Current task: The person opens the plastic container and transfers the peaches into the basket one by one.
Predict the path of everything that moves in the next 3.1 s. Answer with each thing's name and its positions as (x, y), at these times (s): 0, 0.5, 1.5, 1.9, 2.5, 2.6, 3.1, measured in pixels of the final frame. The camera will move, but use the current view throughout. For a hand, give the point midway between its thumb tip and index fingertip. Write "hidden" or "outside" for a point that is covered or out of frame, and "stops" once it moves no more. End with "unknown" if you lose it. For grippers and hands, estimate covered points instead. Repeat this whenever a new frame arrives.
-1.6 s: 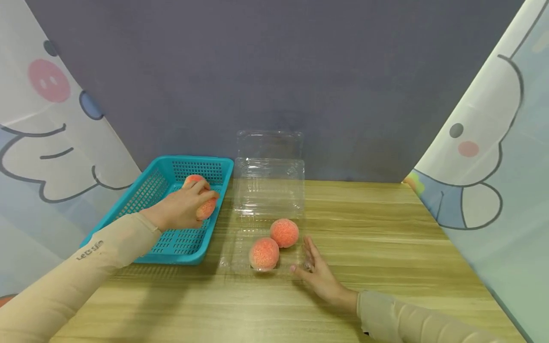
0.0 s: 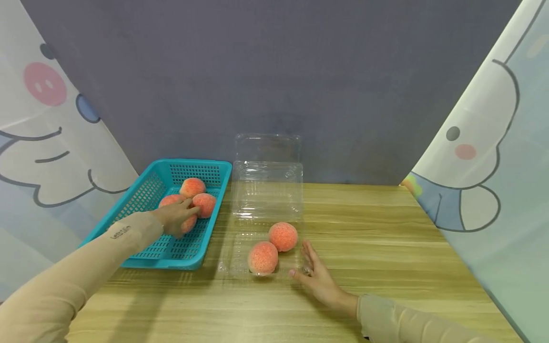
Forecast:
left hand: (184, 228) (184, 227) (186, 224) (185, 224) (191, 216) (192, 214) (203, 209)

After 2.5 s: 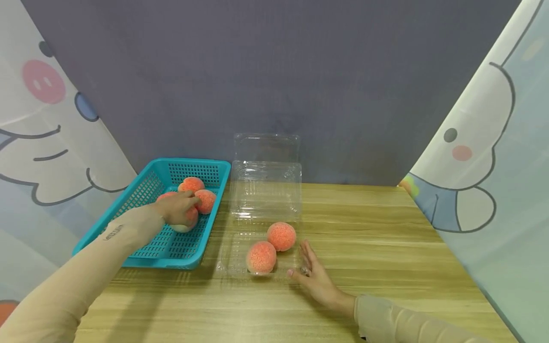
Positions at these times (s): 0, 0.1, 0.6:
left hand: (190, 215) (191, 214) (202, 209)

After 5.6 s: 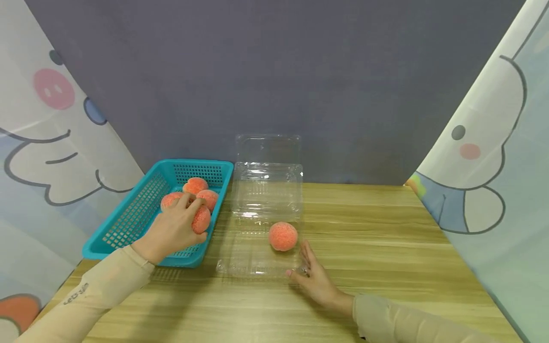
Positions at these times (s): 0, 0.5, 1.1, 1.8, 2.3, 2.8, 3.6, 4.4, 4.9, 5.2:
pink peach: (196, 219) (170, 218) (159, 228) (152, 230) (150, 230) (149, 234) (147, 234) stops
left hand: (198, 221) (173, 221) (164, 229) (158, 234) (156, 235) (155, 241) (155, 239) (160, 226) (190, 219) (213, 223)

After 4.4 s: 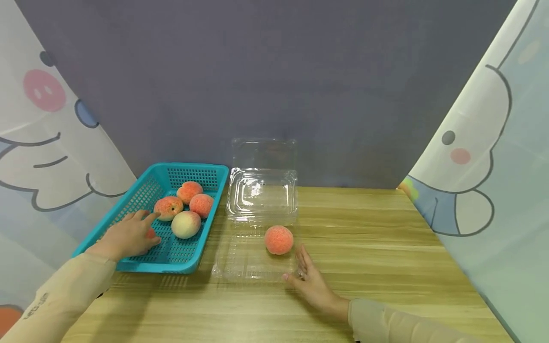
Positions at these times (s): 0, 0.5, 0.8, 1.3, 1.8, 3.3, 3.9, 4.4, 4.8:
left hand: (154, 230) (185, 223) (209, 228) (258, 244) (281, 246) (283, 256) (284, 255) (280, 254) (278, 255)

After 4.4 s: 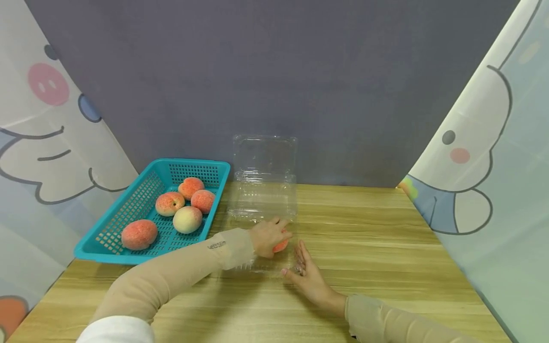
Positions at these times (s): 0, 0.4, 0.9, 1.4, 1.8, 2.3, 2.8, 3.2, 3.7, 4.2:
pink peach: (276, 239) (274, 241) (271, 234) (261, 233) (250, 231) (221, 216) (188, 218) (171, 226) (168, 231) (167, 236)
left hand: (281, 250) (279, 251) (278, 243) (268, 241) (255, 239) (226, 222) (189, 222) (175, 230) (169, 235) (168, 241)

